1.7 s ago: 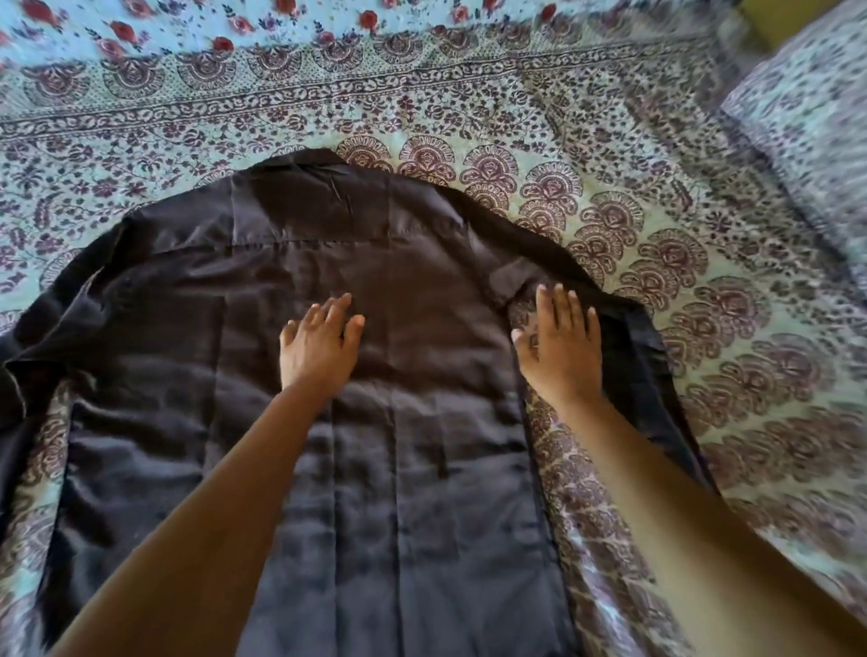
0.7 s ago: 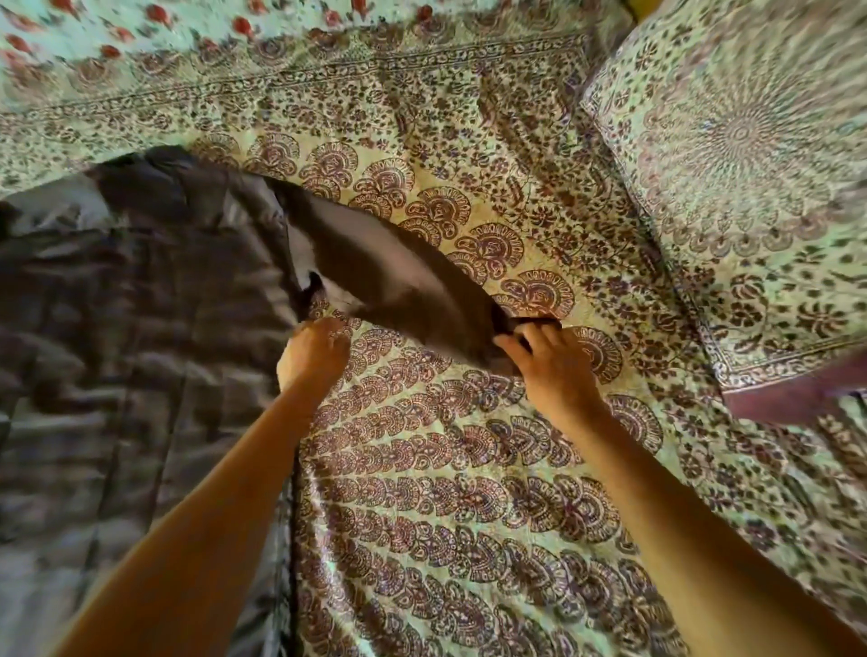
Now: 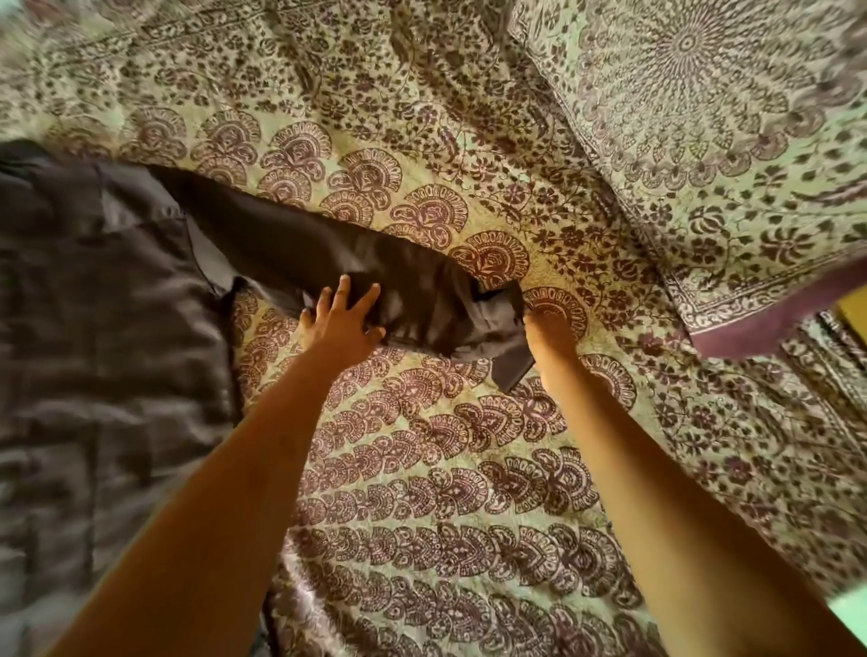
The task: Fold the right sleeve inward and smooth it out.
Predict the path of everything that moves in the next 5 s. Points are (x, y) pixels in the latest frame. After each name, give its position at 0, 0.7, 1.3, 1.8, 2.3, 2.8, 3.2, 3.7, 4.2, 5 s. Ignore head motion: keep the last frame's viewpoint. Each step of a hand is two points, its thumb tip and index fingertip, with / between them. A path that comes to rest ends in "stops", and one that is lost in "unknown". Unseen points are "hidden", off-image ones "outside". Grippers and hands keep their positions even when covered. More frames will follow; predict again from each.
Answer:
dark brown long-sleeved shirt: (54, 420) (62, 427) (100, 400) (55, 415) outside outside outside (69, 392) stops
left hand: (382, 328)/(375, 282) (377, 333)/(375, 280) (369, 283)/(362, 258) (379, 266)/(373, 245) (181, 198)/(191, 170) (206, 192)/(211, 169) (206, 179)/(206, 161) (224, 224)/(202, 195) (229, 222)/(200, 194) (362, 231)/(335, 202)
right hand: (521, 309)/(515, 326) (489, 325)/(491, 327) (628, 240)/(644, 228) (624, 222)/(651, 216) (357, 202)/(359, 185) (349, 197)/(353, 188) (369, 206)/(399, 179) (252, 235)/(267, 203) (402, 226)/(422, 199) (505, 232)/(523, 203)

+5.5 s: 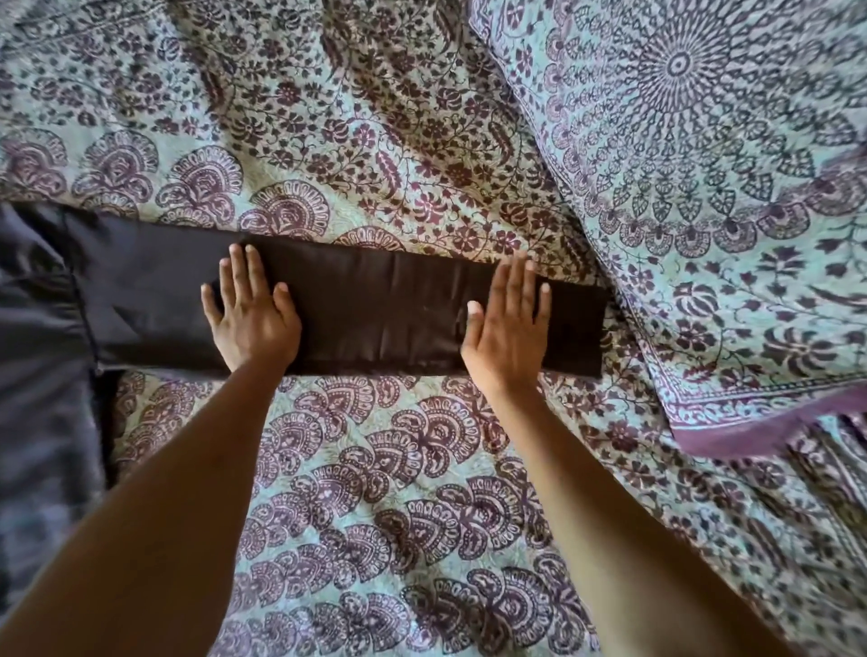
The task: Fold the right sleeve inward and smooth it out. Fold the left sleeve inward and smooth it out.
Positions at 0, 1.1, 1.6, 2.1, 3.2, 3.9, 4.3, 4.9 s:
dark brown long-sleeved shirt: (14, 467) (14, 467) (14, 467) (14, 467) (14, 467) outside outside outside
left hand: (279, 284)/(245, 249) outside unknown
right hand: (478, 299)/(514, 261) outside/(206, 558) unknown

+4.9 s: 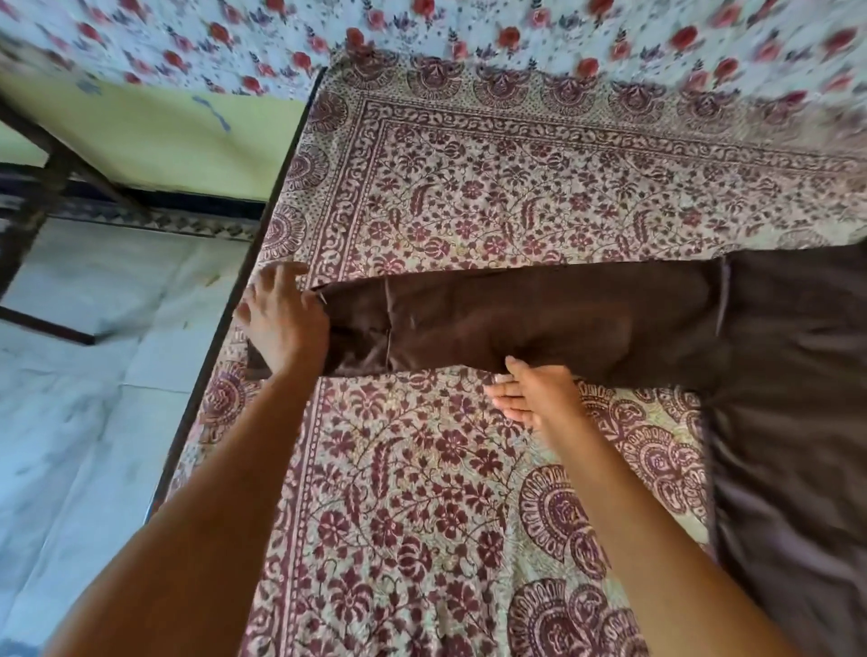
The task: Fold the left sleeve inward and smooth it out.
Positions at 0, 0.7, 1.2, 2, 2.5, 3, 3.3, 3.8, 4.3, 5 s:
dark brown long-sleeved shirt: (833, 494) outside (816, 506) outside stops
left hand: (304, 298)/(301, 269) (403, 271)/(404, 250) (299, 318)/(275, 288) (397, 296)/(393, 269) (515, 313)/(497, 272) (665, 312)/(667, 276) (509, 259)/(490, 226) (462, 285)/(451, 248) (448, 284)/(428, 250) (388, 292)/(368, 255)
right hand: (507, 361)/(495, 382) (498, 351)/(484, 382) (454, 359)/(473, 302) (486, 336)/(498, 299) (687, 380)/(718, 354) (686, 382)/(716, 353) (688, 382)/(718, 352) (690, 387)/(723, 353) (500, 328)/(518, 292) (497, 329)/(517, 296)

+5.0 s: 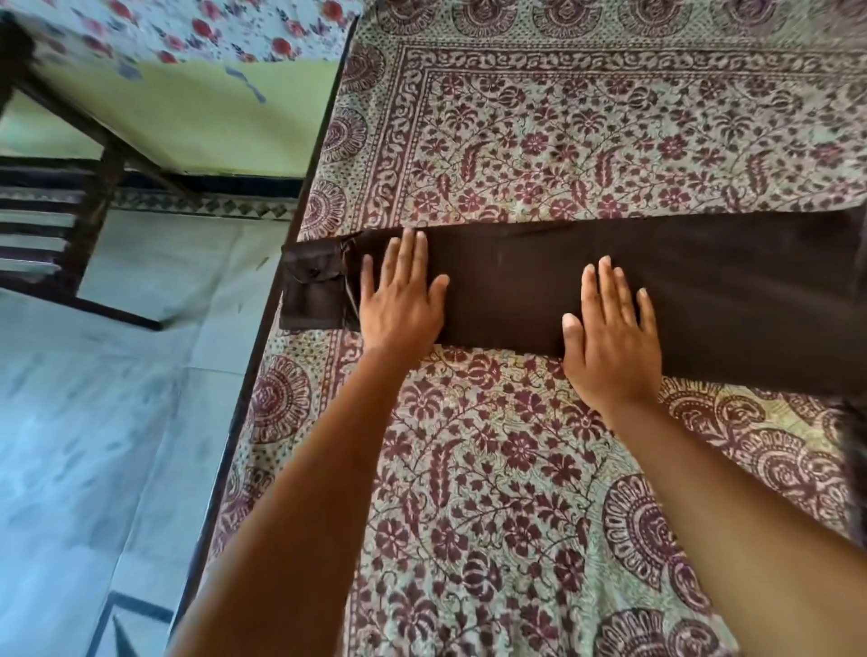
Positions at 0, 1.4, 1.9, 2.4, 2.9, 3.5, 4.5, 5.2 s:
dark brown long-sleeved shirt: (847, 366) (847, 366) (847, 366) outside outside outside outside outside
left hand: (440, 274)/(416, 231) (612, 420)/(585, 344) outside outside/(816, 481) outside/(831, 586) outside (674, 503)/(652, 480) (472, 278)/(395, 259)
right hand: (570, 313)/(594, 271) (811, 494)/(796, 411) outside outside outside outside (821, 438)/(827, 367) (736, 380)/(727, 322)

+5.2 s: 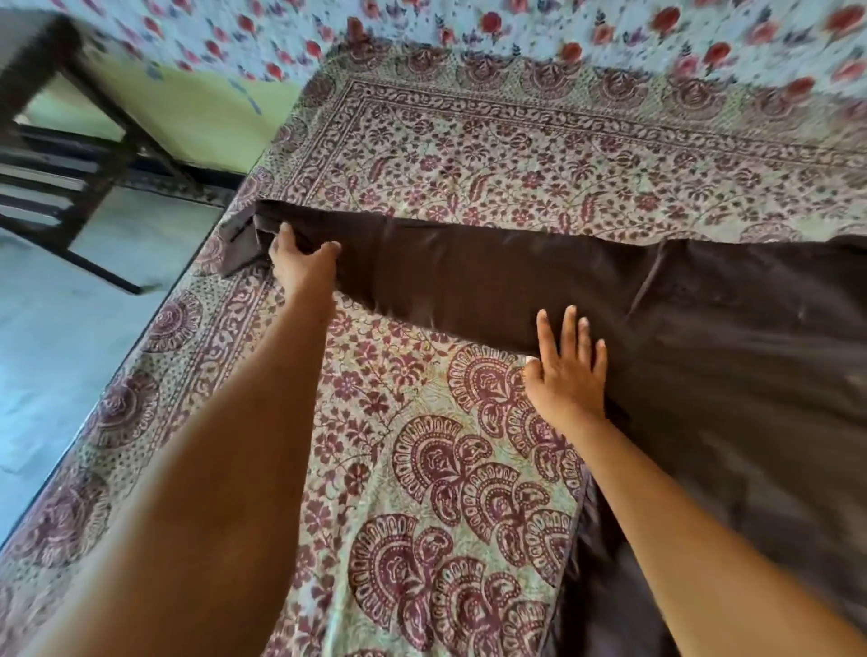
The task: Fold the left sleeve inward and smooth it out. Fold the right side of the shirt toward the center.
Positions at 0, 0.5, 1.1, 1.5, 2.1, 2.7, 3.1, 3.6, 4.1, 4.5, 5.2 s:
dark brown long-sleeved shirt: (779, 488) (832, 560) outside outside outside outside outside outside outside outside outside
left hand: (339, 245)/(289, 226) (821, 412)/(849, 367) (651, 536)/(611, 471) (588, 626)/(563, 589) outside outside outside outside (704, 647)/(720, 616) (700, 580)/(717, 535) (813, 271)/outside
right hand: (530, 354)/(541, 313) (862, 254)/(857, 280) outside outside outside (818, 550)/(814, 537) (841, 604)/(813, 559) (809, 626)/(812, 570) (815, 554)/(812, 520) (855, 479)/(844, 455) outside

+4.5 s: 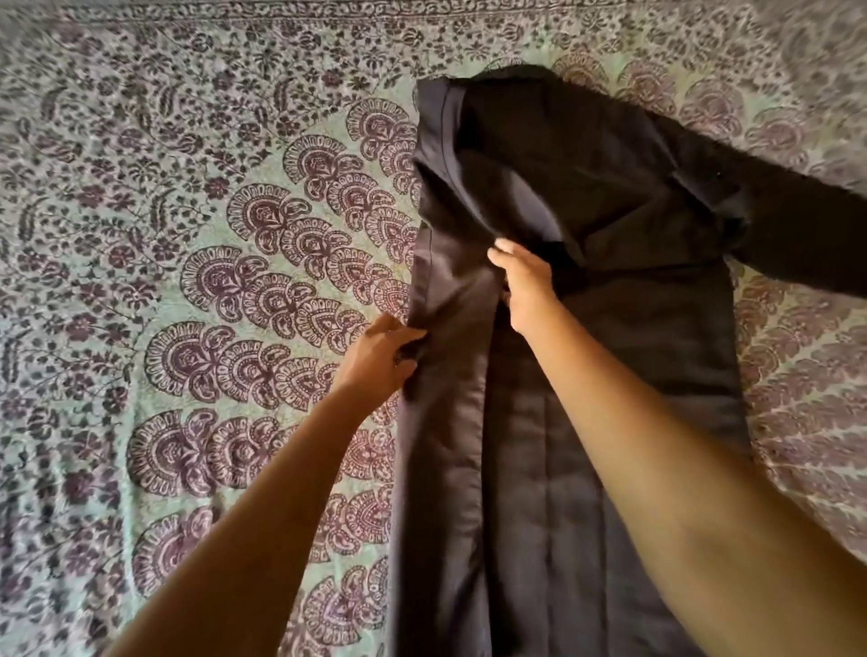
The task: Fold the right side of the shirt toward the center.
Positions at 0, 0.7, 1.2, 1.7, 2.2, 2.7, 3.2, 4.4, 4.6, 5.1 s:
dark brown long-sleeved shirt: (589, 339) (563, 318) (573, 313) (566, 305) (570, 311) (574, 330) (573, 343) stops
left hand: (409, 363)/(421, 329) (422, 104)/(461, 59) (427, 91)/(438, 69) (457, 141)/(452, 110) (460, 135)/(452, 104) (453, 270)/(446, 230) (459, 503)/(478, 455) outside/(504, 641) (533, 523)/(528, 487) (667, 299)/(664, 285)
right hand: (486, 254)/(491, 242) (500, 174)/(508, 161) (571, 163)/(573, 155) (507, 121)/(503, 127) (585, 129)/(591, 130) (517, 279)/(528, 253) (480, 355)/(465, 317) (507, 406)/(508, 366) (578, 399)/(576, 366) (728, 269)/(724, 251)

